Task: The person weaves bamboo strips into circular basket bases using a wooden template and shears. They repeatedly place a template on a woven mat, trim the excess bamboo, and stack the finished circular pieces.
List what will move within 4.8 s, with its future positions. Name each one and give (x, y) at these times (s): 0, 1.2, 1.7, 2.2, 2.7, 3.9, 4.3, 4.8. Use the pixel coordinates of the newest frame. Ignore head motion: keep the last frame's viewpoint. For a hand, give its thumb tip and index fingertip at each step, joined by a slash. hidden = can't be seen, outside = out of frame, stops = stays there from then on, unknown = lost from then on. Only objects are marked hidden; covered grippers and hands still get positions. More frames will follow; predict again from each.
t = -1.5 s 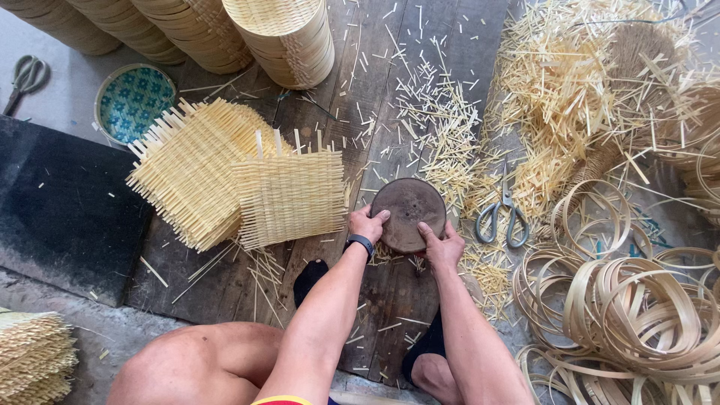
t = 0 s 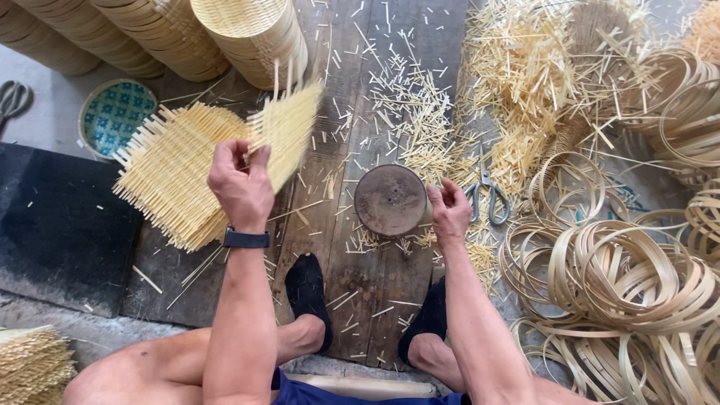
woven bamboo mat: (282, 132) (400, 199) (396, 206) stops
bamboo hoop: (566, 190) (566, 190) (585, 161) (420, 190) (405, 218) (402, 223) (394, 210) (393, 205)
left hand: (265, 148)/(252, 151) (364, 195)/(358, 186) (375, 154)/(349, 141) (366, 145)/(383, 154) (359, 163)/(355, 181) (362, 174)/(360, 193) (357, 202)/(355, 191) (357, 195)/(351, 189)
right hand: (430, 186)/(443, 179) (468, 194)/(474, 197) (562, 176)/(561, 179) (491, 166)/(475, 179) (462, 179)/(464, 204) (447, 186)/(444, 201) (431, 211)/(434, 205) (431, 212)/(432, 206)

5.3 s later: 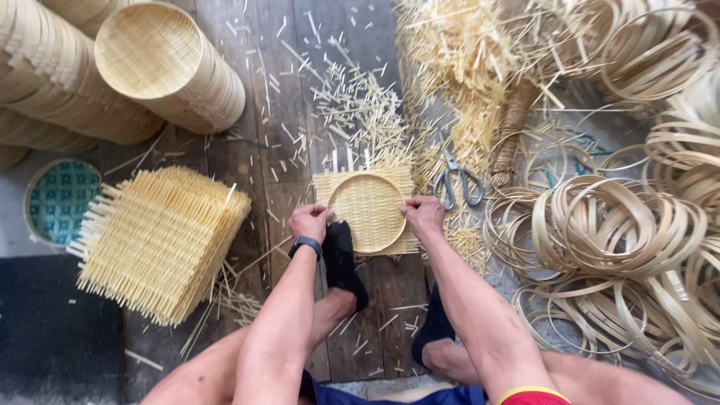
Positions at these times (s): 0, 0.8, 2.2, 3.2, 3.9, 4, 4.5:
woven bamboo mat: (366, 213) (375, 210) (370, 217) (372, 218) (360, 223) (363, 221) (381, 197)
bamboo hoop: (366, 213) (371, 214) (366, 221) (372, 220) (360, 225) (363, 223) (380, 195)
left hand: (329, 212)/(322, 208) (362, 175)/(362, 168) (353, 178)/(354, 178) (353, 177)/(337, 169) (324, 208)/(328, 210) (329, 204)/(330, 207) (356, 204)/(363, 192)
right hand: (403, 207)/(407, 201) (371, 240)/(370, 256) (366, 253)/(371, 266) (352, 171)/(358, 186) (330, 190)/(351, 190) (334, 183)/(351, 180) (487, 205)/(495, 205)

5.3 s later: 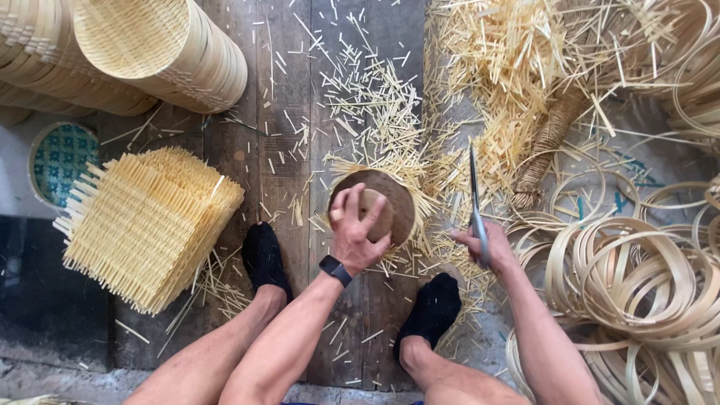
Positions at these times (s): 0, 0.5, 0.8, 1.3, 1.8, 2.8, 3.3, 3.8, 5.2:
round wooden template: (372, 210) (372, 217) (377, 220) (375, 218) (375, 217) (375, 221) (372, 221) (368, 219) (385, 229)
woven bamboo mat: (378, 207) (377, 216) (379, 222) (375, 218) (375, 217) (373, 219) (372, 218) (371, 217) hidden
bamboo hoop: (374, 209) (373, 217) (378, 221) (376, 218) (376, 217) (375, 221) (373, 221) (370, 220) (385, 232)
large metal shears: (477, 214) (429, 212) (429, 211) (437, 207) (436, 205) (430, 204) (431, 203) (428, 204) (476, 190)
left hand: (386, 236)/(384, 198) (388, 237)/(362, 195) (384, 247)/(381, 199) (390, 248)/(381, 200) (396, 241)/(381, 196) (388, 251)/(378, 199) (371, 255)/(383, 206) (384, 240)/(373, 197) (393, 193)/(389, 190)
right hand: (454, 233)/(469, 239) (438, 225)/(456, 217) (445, 220)/(459, 215) (451, 214)/(465, 213) (445, 214)/(464, 208) (449, 207)/(460, 204) (444, 208)/(461, 205) (434, 218)/(455, 205) (418, 219)/(420, 221)

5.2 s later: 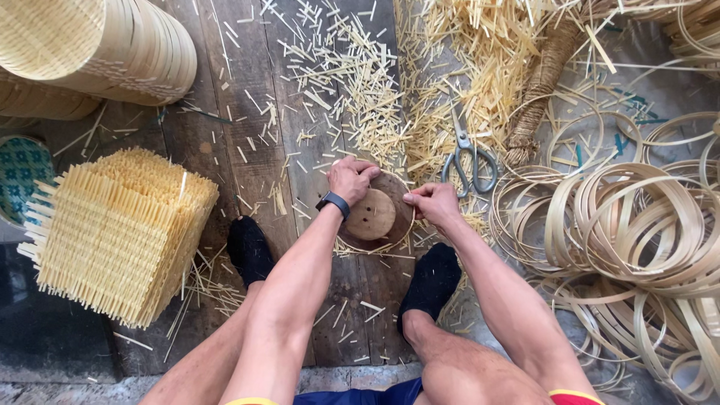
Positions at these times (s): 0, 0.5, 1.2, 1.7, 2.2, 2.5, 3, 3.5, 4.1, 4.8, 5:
round wooden template: (372, 209) (370, 213) (365, 204) (378, 209) (386, 215) (436, 221) (393, 226) (384, 233) (386, 231) (360, 214) (360, 214)
woven bamboo mat: hidden hidden hidden (370, 204) (355, 199) (338, 199) (294, 151) (34, 36) (45, 51) stops
woven bamboo mat: (106, 244) (106, 244) (106, 244) (106, 244) (106, 244) (106, 244) (106, 244) (106, 244) (106, 244) (99, 261) (94, 233)
bamboo hoop: (372, 211) (369, 215) (364, 207) (372, 206) (355, 200) (338, 199) (294, 151) (34, 36) (45, 51) stops
left hand: (376, 170)/(373, 167) (333, 211)/(328, 205) (351, 229)/(357, 231) (355, 225)/(350, 204) (325, 177)/(333, 174) (300, 172)/(296, 167) (294, 201)/(310, 188) (87, 79)/(92, 68) (118, 109)/(62, 75) (112, 285)/(113, 272) (112, 260)/(118, 271)
right hand: (405, 195)/(409, 196) (406, 220)/(408, 217) (398, 225)/(399, 230) (371, 228)/(403, 194) (391, 229)/(395, 203) (459, 234)/(437, 213) (418, 235)/(408, 223) (433, 238)/(409, 246) (412, 243)/(403, 247) (393, 253)/(385, 260) (403, 246)/(395, 250)

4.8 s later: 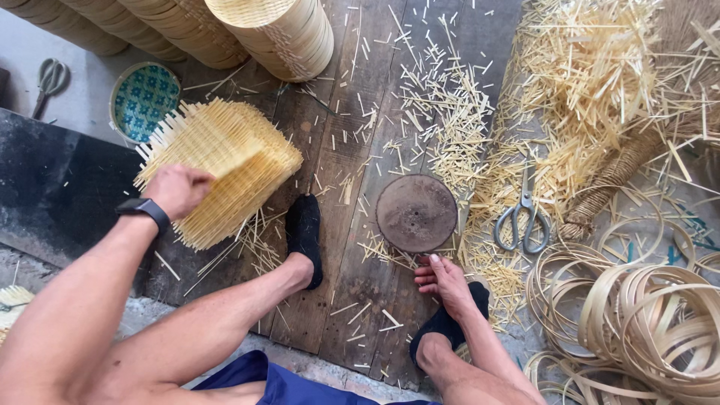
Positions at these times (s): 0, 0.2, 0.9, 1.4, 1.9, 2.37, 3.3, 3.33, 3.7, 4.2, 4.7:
woven bamboo mat: (205, 161) (232, 131) (419, 212) (420, 210) (426, 214) stops
bamboo hoop: hidden hidden hidden hidden (625, 186) (459, 236) (424, 214) (425, 214) (426, 210) (424, 211) (421, 214)
left hand: (208, 183)/(212, 174) (238, 156)/(236, 168) (385, 204)/(375, 194) (387, 198)/(365, 182) (397, 178)/(387, 164) (417, 178)/(418, 197) (388, 193)/(385, 184) (387, 194)/(385, 185) (386, 196)/(383, 187) (384, 197)/(381, 189) (382, 199)/(379, 192)
right hand: (435, 258)/(423, 263) (449, 254)/(437, 257) (461, 222)/(465, 215) (561, 231)/(570, 227) (559, 214)/(552, 209) (567, 226)/(537, 228) (466, 217)/(474, 212) stops

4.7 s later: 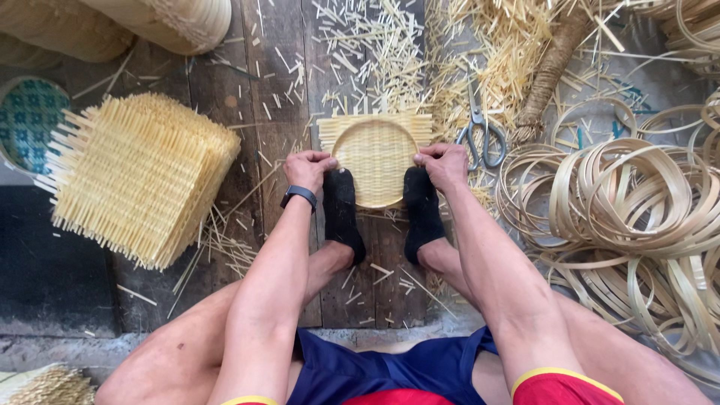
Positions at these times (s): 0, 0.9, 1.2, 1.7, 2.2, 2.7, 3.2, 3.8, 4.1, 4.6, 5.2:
round wooden template: hidden hidden hidden hidden hidden (389, 128) (364, 157) (377, 152) stops
woven bamboo mat: (376, 160) (381, 145) (378, 144) (380, 148) (377, 151) (389, 143) (374, 150) (385, 145) stops
bamboo hoop: (375, 163) (379, 153) (378, 149) (379, 154) (376, 156) (388, 139) (365, 156) (378, 151) (378, 154) stops
large metal shears: (478, 126) (478, 126) (478, 126) (478, 126) (478, 126) (478, 126) (463, 126) (439, 150) (437, 149) stops
left hand: (333, 160)/(327, 154) (372, 108)/(374, 104) (372, 103)/(370, 108) (363, 107)/(348, 99) (342, 127)/(337, 136) (380, 157)/(388, 151) (395, 174)/(347, 137) (396, 179)/(368, 129) (394, 181)/(376, 132) (380, 184)/(391, 133) (384, 182)/(389, 133)
right hand: (418, 156)/(423, 149) (388, 164)/(392, 170) (386, 106)/(382, 106) (369, 96)/(373, 114) (364, 98)/(373, 101) (513, 164)/(517, 162) (459, 160)/(477, 144) (440, 168)/(458, 151) (453, 155)/(461, 149) (442, 156)/(459, 143) (447, 150)/(459, 144)

